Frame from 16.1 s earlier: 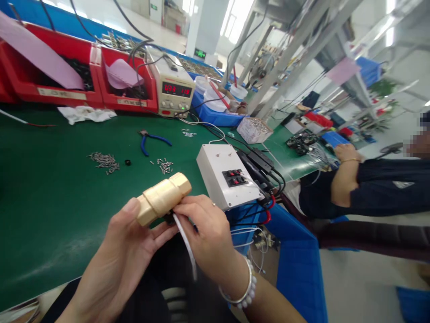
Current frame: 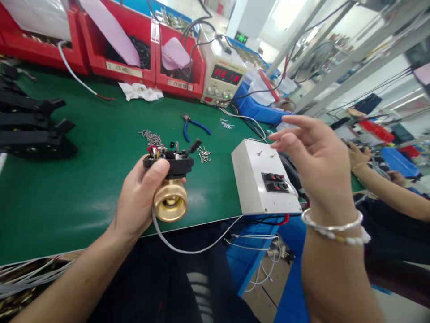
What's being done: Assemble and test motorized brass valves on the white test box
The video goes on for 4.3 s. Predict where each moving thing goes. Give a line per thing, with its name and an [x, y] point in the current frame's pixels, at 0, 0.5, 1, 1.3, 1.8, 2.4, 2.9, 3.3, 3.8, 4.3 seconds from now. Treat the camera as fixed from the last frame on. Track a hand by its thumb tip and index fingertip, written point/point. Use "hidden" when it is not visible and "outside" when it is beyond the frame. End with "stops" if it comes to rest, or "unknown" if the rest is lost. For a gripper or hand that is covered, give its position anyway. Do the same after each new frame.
brass valve with black motor housing and white cable: [170, 182] [192, 206] [192, 207] [190, 207] [192, 208] [191, 217] [197, 224] [194, 218] [191, 214] [192, 214]
left hand: [172, 160]/[172, 163] [176, 164]/[196, 184] [163, 168]/[186, 184] [170, 162]/[195, 184] [173, 164]/[199, 185] [171, 174]/[196, 187] [200, 196]/[197, 180] [181, 175]/[198, 185] [172, 171]/[193, 185] [169, 171]/[189, 184]
right hand: [273, 138]/[274, 126] [261, 140]/[259, 151] [264, 137]/[260, 151] [272, 133]/[261, 153] [260, 143]/[258, 148] [257, 148]/[258, 148] stops

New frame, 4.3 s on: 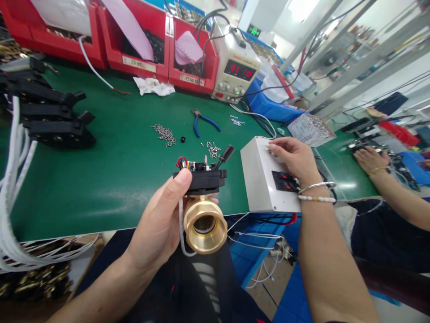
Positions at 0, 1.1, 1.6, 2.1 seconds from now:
left hand: [184, 163]/[200, 177] [227, 217]/[202, 169] [200, 172]/[206, 177] [185, 166]/[200, 175]
right hand: [268, 146]/[268, 145] [284, 132]/[271, 151] [286, 131]/[271, 151] [281, 135]/[280, 136]

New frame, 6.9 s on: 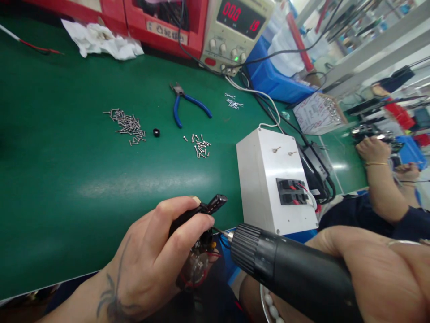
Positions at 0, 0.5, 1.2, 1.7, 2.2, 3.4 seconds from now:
brass valve with black motor housing and white cable: [198, 247] [199, 246] [201, 244] [194, 245] [176, 238] [190, 240]
black electric screwdriver: hidden hidden [320, 281] [311, 268] [339, 237] hidden
left hand: [195, 235]/[207, 218] [184, 230]/[206, 217] [186, 230]/[209, 216] [204, 245]/[207, 214] [191, 234]/[188, 213] [205, 238]/[203, 215]

